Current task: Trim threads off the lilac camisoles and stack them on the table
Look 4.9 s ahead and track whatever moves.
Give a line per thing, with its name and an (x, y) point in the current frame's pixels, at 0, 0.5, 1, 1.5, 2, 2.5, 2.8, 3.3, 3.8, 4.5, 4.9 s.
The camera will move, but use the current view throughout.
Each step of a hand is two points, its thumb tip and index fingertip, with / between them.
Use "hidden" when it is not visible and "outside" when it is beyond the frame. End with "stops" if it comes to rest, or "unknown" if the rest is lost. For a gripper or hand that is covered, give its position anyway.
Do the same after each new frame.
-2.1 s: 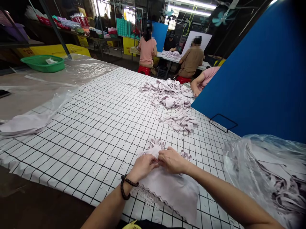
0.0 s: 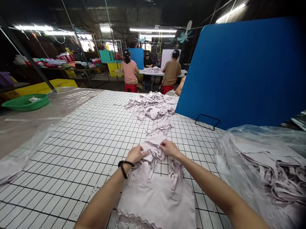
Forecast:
lilac camisole: (153, 148) (158, 149) (156, 149) (158, 140) (157, 145) (161, 146) (161, 140) (155, 153) (166, 148) (169, 121) (163, 151)
left hand: (149, 153)/(143, 151) (145, 156)/(143, 154) (142, 156)/(140, 151) (142, 136)/(138, 136) (139, 144)/(136, 143) (139, 143)/(134, 145) (139, 138)/(136, 134) (146, 122)/(144, 123) (161, 135)/(160, 127) (148, 116)/(147, 118) (139, 143)/(141, 143)
right hand: (161, 146)/(161, 145) (173, 139)/(175, 138) (176, 143)/(173, 141) (181, 139)/(182, 143) (182, 138)/(181, 139) (183, 137)/(187, 138) (187, 130)/(188, 128) (168, 149)/(163, 143) (162, 138)/(163, 136) (188, 105)/(191, 106) (193, 155)/(195, 155)

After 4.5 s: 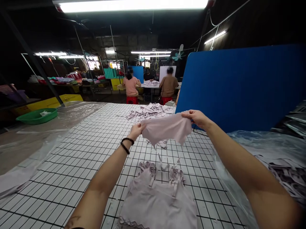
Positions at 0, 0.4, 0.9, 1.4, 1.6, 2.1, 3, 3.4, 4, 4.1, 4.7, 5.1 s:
lilac camisole: (166, 129) (162, 156) (164, 196) (161, 206) (163, 209) (161, 204) (161, 202) (160, 202) (164, 202) (164, 203) (165, 204) (164, 207)
left hand: (148, 125)/(147, 127) (141, 149)/(143, 150) (130, 194)/(136, 191) (122, 208)/(130, 207) (130, 210)/(141, 204) (184, 203)/(185, 200) (184, 201)/(185, 201) (183, 201)/(184, 200) (173, 170)/(172, 169) (173, 171)/(170, 178) (171, 169)/(178, 169) (181, 184)/(183, 195)
right hand: (182, 115)/(185, 116) (189, 159)/(191, 160) (203, 224)/(198, 221) outside (196, 215)/(194, 214) (176, 171)/(182, 175) (182, 165)/(182, 169) (179, 162)/(181, 166) (178, 169)/(178, 170) (179, 170)/(178, 172) (182, 164)/(181, 164) (176, 185)/(172, 181)

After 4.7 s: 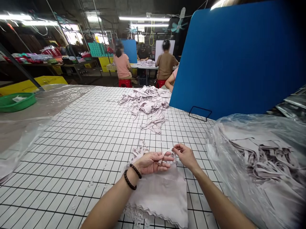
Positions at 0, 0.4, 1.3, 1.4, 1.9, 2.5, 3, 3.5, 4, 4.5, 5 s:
lilac camisole: (157, 187) (155, 191) (153, 193) (153, 193) (152, 193) (153, 193) (152, 191) (154, 191) (151, 191) (147, 195) (148, 193)
left hand: (164, 155)/(170, 155) (173, 169)/(174, 178) (166, 183)/(163, 180) (166, 182)/(164, 181) (166, 181)/(163, 181) (166, 182)/(162, 179) (166, 184)/(161, 176) (143, 169)/(147, 169) (139, 167)/(147, 167) (138, 165)/(143, 158) (143, 169)/(148, 171)
right hand: (175, 149)/(174, 149) (168, 171)/(164, 167) (165, 176)/(166, 179) (165, 176)/(165, 179) (163, 177)/(164, 180) (172, 174)/(168, 174) (173, 157)/(172, 149) (138, 148)/(141, 149) (144, 130)/(143, 130) (145, 158)/(139, 155) (148, 159)/(143, 160)

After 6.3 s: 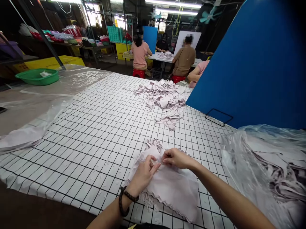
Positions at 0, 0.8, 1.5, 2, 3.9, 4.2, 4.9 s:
lilac camisole: (170, 118) (170, 118) (170, 118) (167, 122) (177, 125) (179, 125) (180, 129)
left hand: (160, 164)/(158, 163) (155, 164)/(154, 163) (155, 164)/(153, 163) (152, 155)/(149, 155) (172, 122)/(172, 123) (176, 126)/(177, 128) (181, 132)/(185, 130)
right hand: (164, 162)/(164, 165) (157, 161)/(157, 163) (161, 159)/(156, 160) (167, 124)/(167, 125) unknown

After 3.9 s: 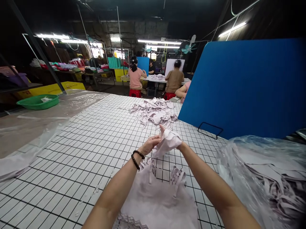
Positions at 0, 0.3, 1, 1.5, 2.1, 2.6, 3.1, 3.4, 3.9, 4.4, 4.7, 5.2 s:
lilac camisole: (167, 142) (170, 141) (170, 147) (170, 142) (162, 142) (169, 153) (166, 152) (163, 149) (170, 133) (163, 155) (161, 154) (158, 154)
left hand: (162, 139)/(162, 141) (165, 144)/(167, 145) (169, 150)/(174, 147) (160, 136)/(161, 135) (172, 125)/(167, 128) (176, 138)/(170, 143) unknown

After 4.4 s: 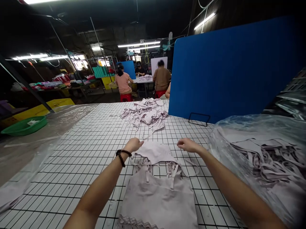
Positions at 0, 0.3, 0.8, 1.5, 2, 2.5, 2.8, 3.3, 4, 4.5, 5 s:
lilac camisole: (156, 153) (156, 153) (152, 153) (149, 154) (153, 135) (158, 132) (159, 127) (162, 174) (159, 204) (160, 205) (160, 202)
left hand: (146, 144)/(141, 148) (148, 145)/(146, 141) (146, 142)/(146, 141) (136, 145)/(131, 146) (137, 131)/(133, 132) (138, 126)/(133, 126) (139, 123)/(138, 117) (132, 163)/(136, 160) (123, 210)/(128, 211) (126, 217)/(133, 210) (177, 196)/(180, 193)
right hand: (179, 150)/(178, 149) (160, 147)/(158, 143) (154, 144)/(154, 144) (165, 152)/(165, 151) (172, 129)/(173, 131) (180, 124)/(183, 126) (182, 118)/(183, 113) (192, 178)/(196, 178) outside outside/(199, 228) (176, 157)/(179, 162)

